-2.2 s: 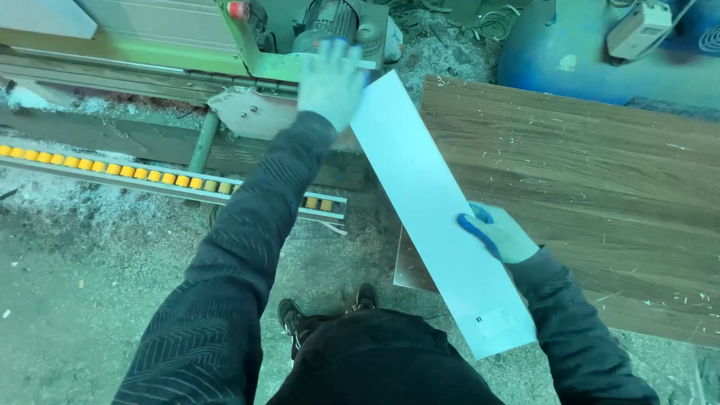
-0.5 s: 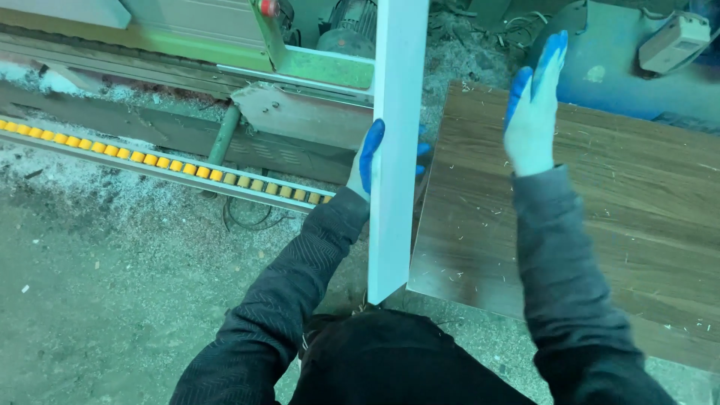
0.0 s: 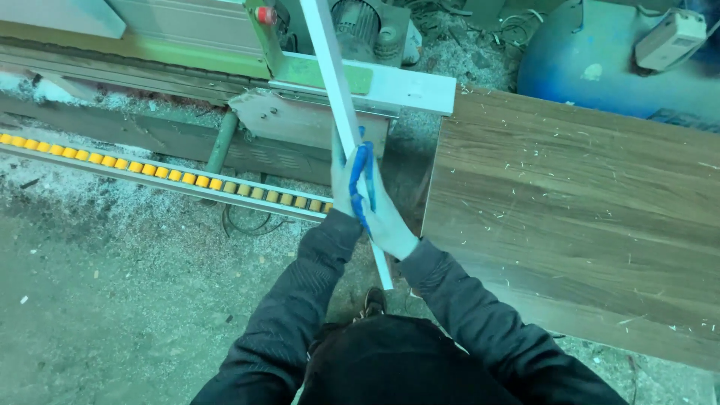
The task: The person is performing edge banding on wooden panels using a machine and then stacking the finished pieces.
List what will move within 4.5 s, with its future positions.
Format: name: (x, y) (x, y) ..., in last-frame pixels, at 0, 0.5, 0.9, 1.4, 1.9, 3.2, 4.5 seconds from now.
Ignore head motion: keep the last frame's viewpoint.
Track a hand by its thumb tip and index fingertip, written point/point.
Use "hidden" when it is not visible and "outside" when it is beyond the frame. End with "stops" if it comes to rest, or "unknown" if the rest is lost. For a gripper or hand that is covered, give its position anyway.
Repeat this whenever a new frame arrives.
long white wooden panel: (349, 135) (201, 264) (178, 358) (75, 378) outside outside outside
long white wooden panel: (377, 87) (386, 83) (405, 92) (393, 156) outside outside outside
left hand: (366, 141)/(352, 126) (248, 286)/(176, 263) (223, 360)/(152, 370) (129, 374)/(35, 388) outside outside outside
right hand: (352, 192)/(368, 147) (405, 112)/(423, 57) (417, 133)/(449, 93) (393, 237)/(412, 209) (76, 338)/(91, 318) outside outside

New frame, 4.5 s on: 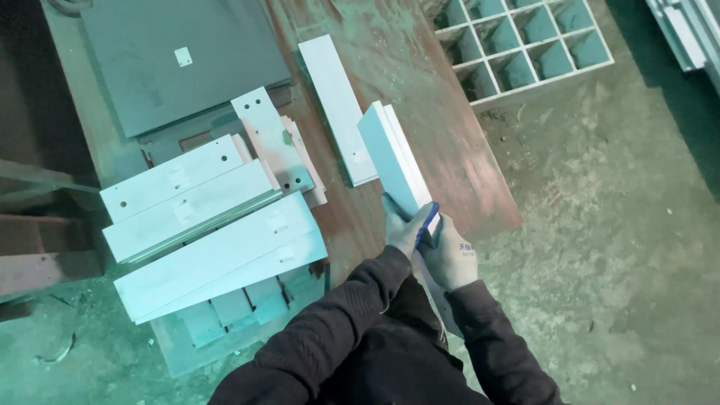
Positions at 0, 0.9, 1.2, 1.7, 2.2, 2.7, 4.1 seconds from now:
long white wooden panel: (403, 197) (397, 71) (387, 69) (382, 73) (381, 81) (377, 83) (348, 96)
long white wooden panel: (416, 189) (397, 90) (390, 72) hidden hidden hidden hidden
long white wooden panel: (214, 256) (214, 256) (214, 256) (214, 256) (214, 256) (214, 256) (236, 272)
left hand: (442, 197)/(386, 187) (357, 169)/(335, 178) (360, 161)/(333, 160) (364, 172)/(332, 156) (371, 173)/(340, 157) (374, 167)/(346, 149) (213, 272)/(244, 248)
right hand: (416, 238)/(435, 218) (395, 108)/(403, 96) (385, 91)/(393, 81) (381, 110)/(389, 91) (389, 117)/(394, 99) (393, 121)/(404, 97) (332, 244)/(333, 230)

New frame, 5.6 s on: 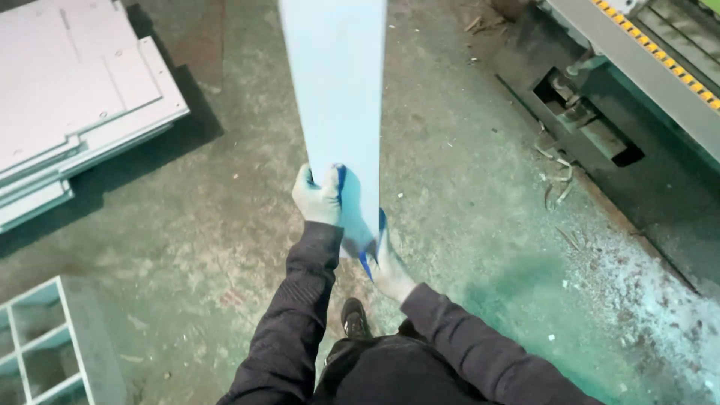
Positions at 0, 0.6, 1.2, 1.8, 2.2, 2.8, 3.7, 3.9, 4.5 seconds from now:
long white wooden panel: (338, 113) outside outside outside outside outside outside outside hidden
left hand: (342, 164)/(326, 171) outside outside outside outside outside outside outside (483, 31)/(483, 46)
right hand: (370, 247)/(382, 222) (461, 124)/(463, 113) outside outside outside outside outside outside (434, 52)/(426, 74)

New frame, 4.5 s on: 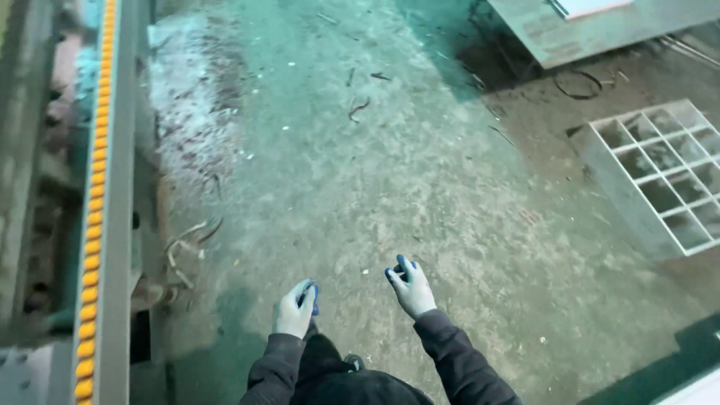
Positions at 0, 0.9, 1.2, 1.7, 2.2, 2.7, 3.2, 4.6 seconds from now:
long white wooden panel: hidden outside outside outside outside outside (530, 66) outside
left hand: (312, 290)/(311, 282) (426, 55)/(427, 62) (459, 17)/(456, 24) outside outside (513, 4)/(511, 19) (551, 79)/(546, 77) outside
right hand: (388, 270)/(397, 256) (495, 120)/(492, 124) (524, 45)/(523, 50) outside/(562, 5) (515, 17)/(511, 25) (506, 11)/(512, 27) (448, 85)/(451, 94) outside

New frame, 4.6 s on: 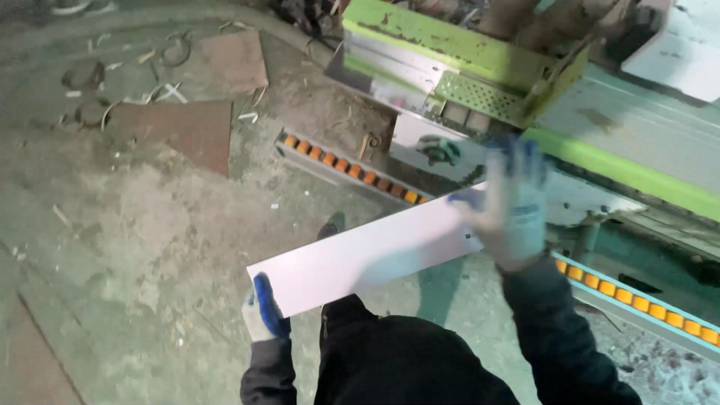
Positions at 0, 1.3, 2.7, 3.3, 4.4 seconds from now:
long white wooden panel: (371, 250) (375, 96) (433, 115) (452, 128) hidden
left hand: (265, 268)/(276, 280) (300, 63)/(298, 69) (375, 117)/(373, 105) (405, 219)/(410, 193) outside
right hand: (442, 199)/(484, 155) (420, 145)/(443, 145) (450, 151)/(505, 159) (464, 270)/(498, 272) outside

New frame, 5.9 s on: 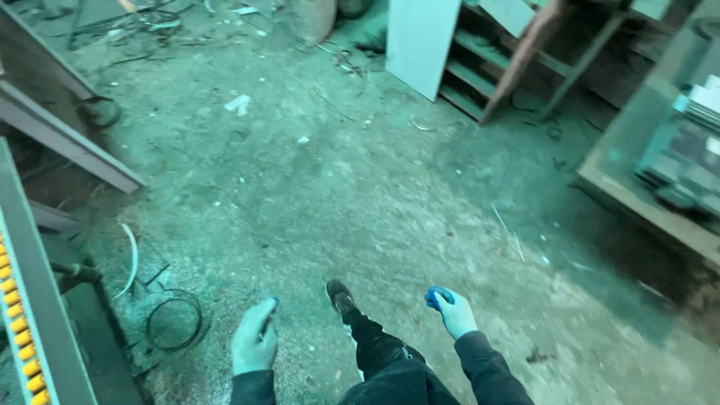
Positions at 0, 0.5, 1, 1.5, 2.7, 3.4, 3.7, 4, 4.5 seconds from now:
long white wooden panel: hidden outside outside outside outside outside outside (16, 131) (66, 151)
left hand: (266, 317)/(270, 300) (103, 286)/(101, 286) (76, 221)/(29, 231) (69, 190)/(43, 198) outside (64, 212)/(53, 228) (68, 162)/(88, 187) (19, 120)/(27, 141) (78, 128)/(71, 152)
right hand: (433, 291)/(426, 289) (239, 124)/(238, 128) (146, 120)/(149, 125) outside outside outside (14, 111)/outside (17, 96)/outside outside

